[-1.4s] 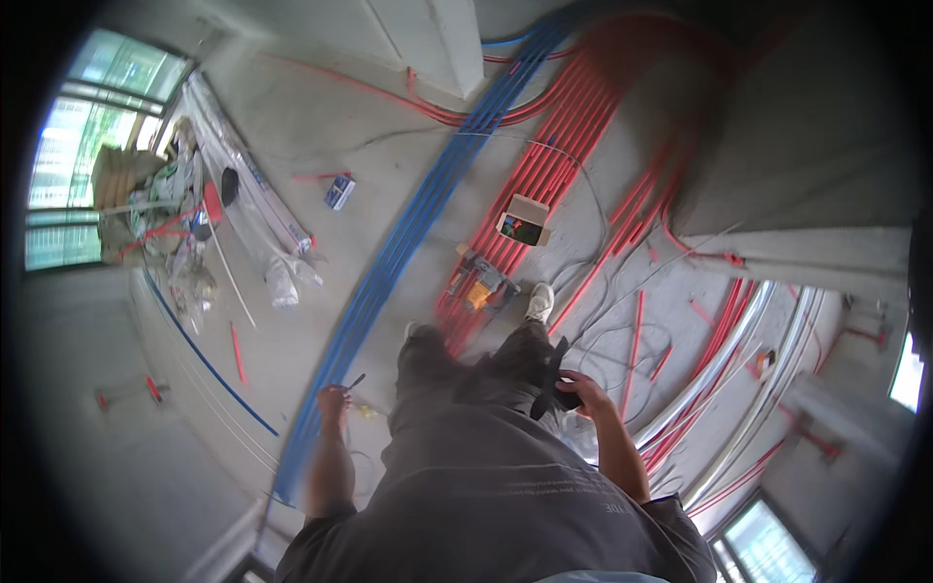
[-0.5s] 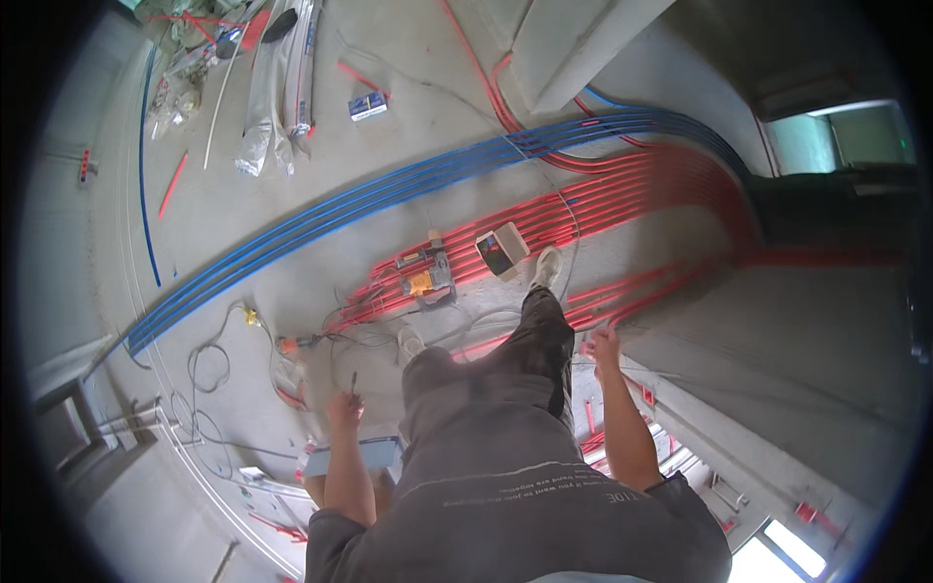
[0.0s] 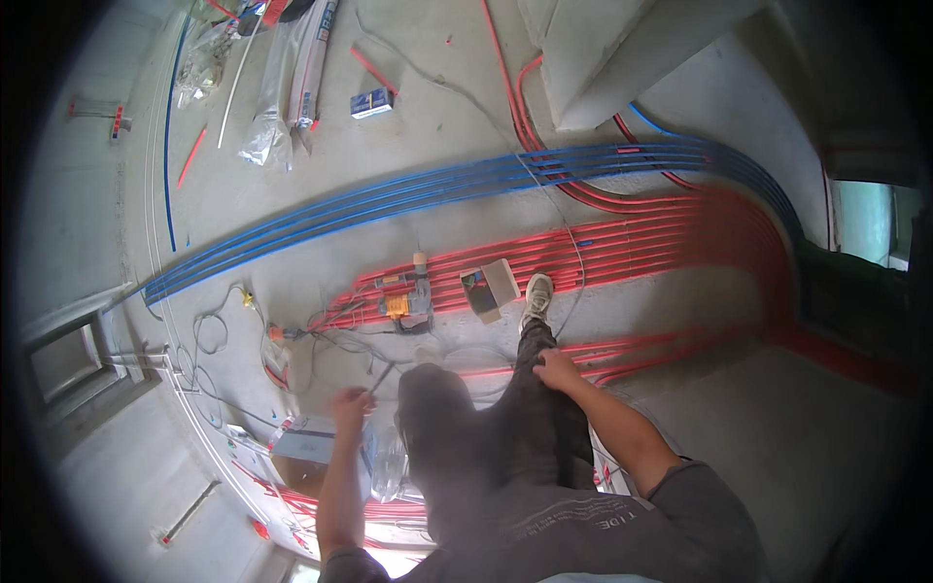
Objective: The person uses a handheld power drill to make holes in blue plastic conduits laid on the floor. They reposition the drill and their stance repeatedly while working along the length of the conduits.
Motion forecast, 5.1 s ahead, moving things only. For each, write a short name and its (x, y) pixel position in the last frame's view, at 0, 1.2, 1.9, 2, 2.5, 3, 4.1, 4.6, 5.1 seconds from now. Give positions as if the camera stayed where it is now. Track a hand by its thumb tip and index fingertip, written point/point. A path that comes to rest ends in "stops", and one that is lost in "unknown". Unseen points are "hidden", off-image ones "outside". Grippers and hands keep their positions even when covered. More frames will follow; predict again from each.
grey and orange hammer drill: (408, 302) (408, 302) (419, 295) (420, 293) (380, 349) (345, 406) (316, 268) (283, 269) (299, 262)
grey power cord: (350, 345) (350, 345) (350, 345) (350, 345) (350, 345) (350, 345) (385, 396) (247, 399) (192, 435)
left hand: (367, 394)/(368, 389) (479, 308)/(479, 310) (414, 282)/(414, 278) (415, 284)/(415, 281) (386, 359)/(379, 351) (338, 423)/(337, 417) (346, 377)/(346, 378) (196, 381)/(200, 375) (153, 406)/(153, 400)
right hand: (534, 369)/(541, 358) (539, 374)/(545, 360) (546, 365)/(552, 352) (545, 364)/(550, 351) (464, 314)/(470, 322) (380, 384)/(378, 388) (345, 246)/(354, 241) (304, 256)/(312, 249) (324, 248)/(331, 241)

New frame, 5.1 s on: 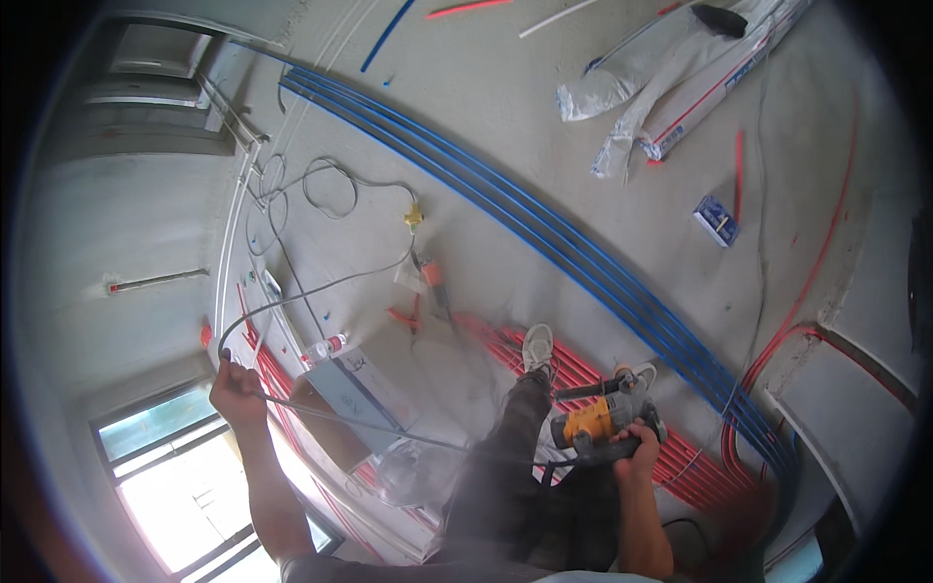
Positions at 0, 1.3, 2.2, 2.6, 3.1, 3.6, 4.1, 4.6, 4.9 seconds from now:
grey and orange hammer drill: (606, 418) (692, 440) (642, 395) (638, 391) (683, 420) (709, 412) (699, 417) (632, 412) (625, 403)
grey power cord: (255, 391) (702, 415) stops
left hand: (221, 357)/(227, 345) (641, 407)/(633, 398) (625, 358)/(631, 368) (624, 374)/(628, 379) (672, 391)/(672, 398) (700, 372)/(696, 385) (687, 382)/(686, 389) (626, 397)/(629, 405) (611, 391)/(616, 400)
right hand: (635, 426)/(640, 418) (676, 451)/(677, 451) (647, 427)/(650, 415) (656, 427)/(662, 414) (704, 446)/(703, 441) (721, 429)/(722, 427) (709, 430)/(712, 429) (654, 433)/(657, 429) (647, 424)/(650, 424)

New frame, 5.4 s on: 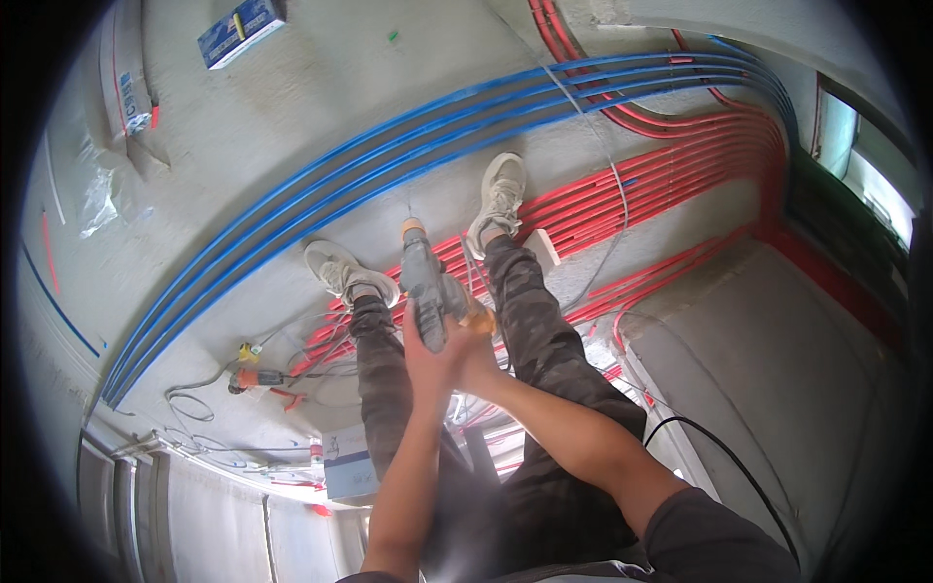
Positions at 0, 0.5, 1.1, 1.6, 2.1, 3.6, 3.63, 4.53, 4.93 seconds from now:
grey and orange hammer drill: (432, 291) (431, 287) (429, 288) (429, 287) (426, 286) (444, 290) (449, 286) (440, 247) (437, 220)
left hand: (459, 328)/(417, 300) (451, 323)/(416, 301) (440, 330)/(409, 306) (438, 328)/(408, 304) (438, 328)/(410, 303) (389, 270)/(410, 267) (393, 257)/(419, 254) (388, 214)/(426, 208) (384, 195)/(419, 186)
right hand: (435, 348)/(444, 324) (434, 349)/(442, 340) (427, 352)/(434, 344) (430, 357)/(437, 348) (425, 350)/(432, 343) (442, 357)/(452, 337) (444, 358)/(456, 337) (446, 322)/(457, 299) (436, 297)/(449, 268)

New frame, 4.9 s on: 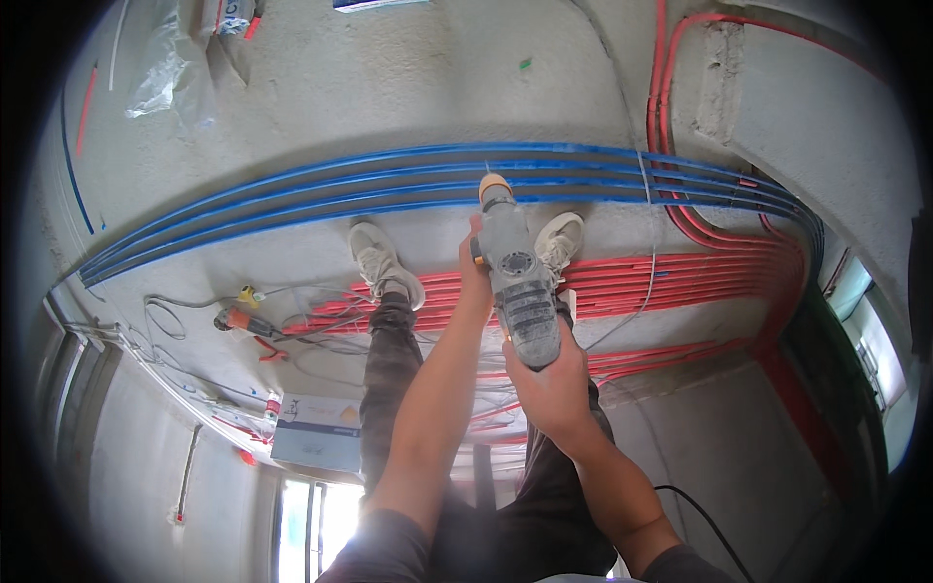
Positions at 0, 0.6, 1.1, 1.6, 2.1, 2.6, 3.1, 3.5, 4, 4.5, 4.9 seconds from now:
grey and orange hammer drill: (516, 271) (559, 265) (501, 269) (471, 299) (497, 250) (507, 257) (513, 231) (510, 222) (483, 228) (482, 230) (485, 212)
left hand: (466, 220)/(500, 225) (507, 212)/(537, 215) (457, 223)/(486, 226) (444, 256)/(470, 261) (459, 204)/(484, 205) (466, 213)/(493, 210) (465, 192)/(494, 187) (466, 186)/(495, 183) (449, 191)/(471, 192) (468, 193)/(484, 196) (456, 229)/(452, 228)
right hand: (506, 347)/(524, 325) (553, 335)/(566, 314) (494, 348)/(511, 322) (464, 375)/(483, 350) (487, 327)/(507, 299) (500, 329)/(510, 304) (507, 298)/(520, 276) (501, 284)/(513, 268) (474, 286)/(497, 268) (470, 292)/(493, 270) (467, 260)/(486, 251)

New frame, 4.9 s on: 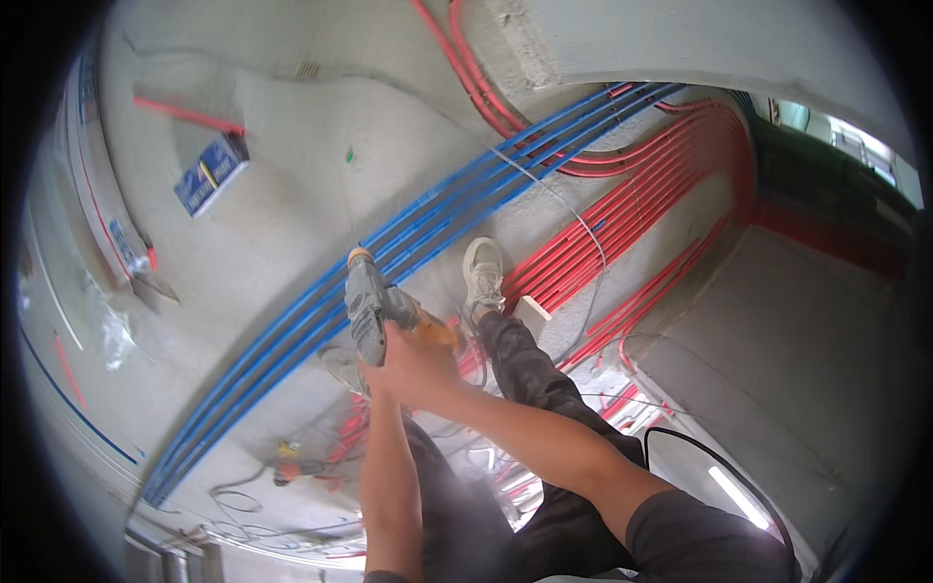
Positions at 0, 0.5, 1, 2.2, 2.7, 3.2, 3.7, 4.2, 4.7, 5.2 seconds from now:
grey and orange hammer drill: (380, 308) (398, 315) (385, 329) (491, 358) (504, 326) (532, 277) (520, 226) (513, 222) (510, 222) (510, 210)
left hand: (376, 328)/(376, 326) (428, 500)/(394, 490) (432, 495)/(398, 486) (499, 418)/(493, 412) (451, 338)/(468, 317) (473, 271)/(497, 258) (458, 233)/(480, 217) (455, 220)/(481, 206) (452, 220)/(481, 204) (451, 207)/(482, 199)
right hand: (374, 364)/(388, 345) (365, 341)/(366, 330) (349, 343)/(352, 333) (508, 403)/(510, 376) (534, 401)/(536, 371) (570, 334)/(569, 311) (548, 281)/(546, 259) (542, 269)/(540, 248) (538, 261)/(539, 249) (535, 248)/(531, 229)

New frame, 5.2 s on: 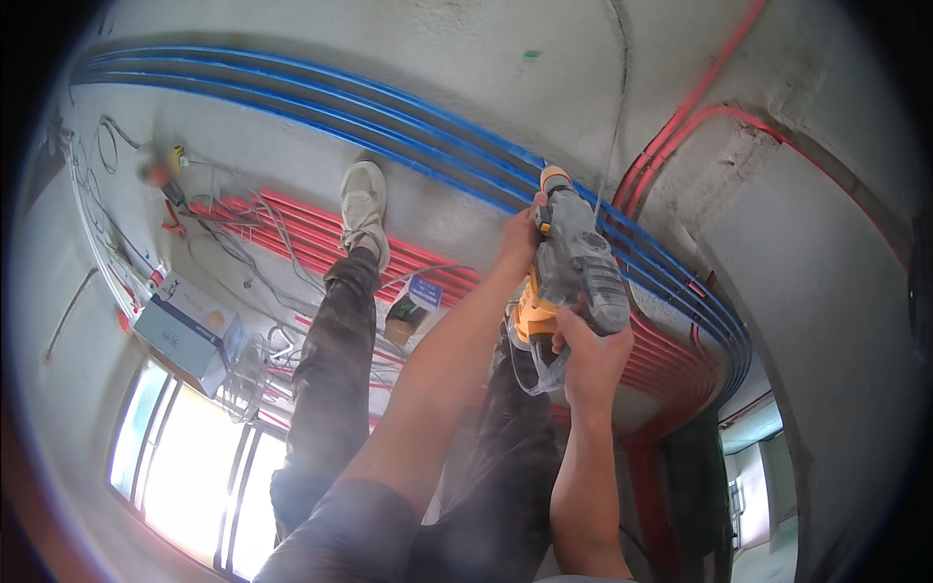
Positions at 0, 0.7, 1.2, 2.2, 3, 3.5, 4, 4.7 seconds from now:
grey and orange hammer drill: (571, 259) (572, 288) (557, 282) (567, 271) (567, 268) (567, 266) (563, 259) (567, 250)
left hand: (535, 193)/(554, 220) (529, 213)/(554, 231) (522, 215)/(545, 231) (535, 200)/(553, 218) (532, 193)/(556, 217) (534, 190)/(554, 217) (526, 194)/(536, 209) (537, 211)/(533, 196)
right hand: (562, 312)/(577, 297) (560, 353)/(572, 342) (549, 344)/(559, 340) (560, 323)/(571, 306) (556, 322)/(571, 300) (556, 315)/(569, 297) (545, 298)/(559, 288) (564, 276)/(573, 275)

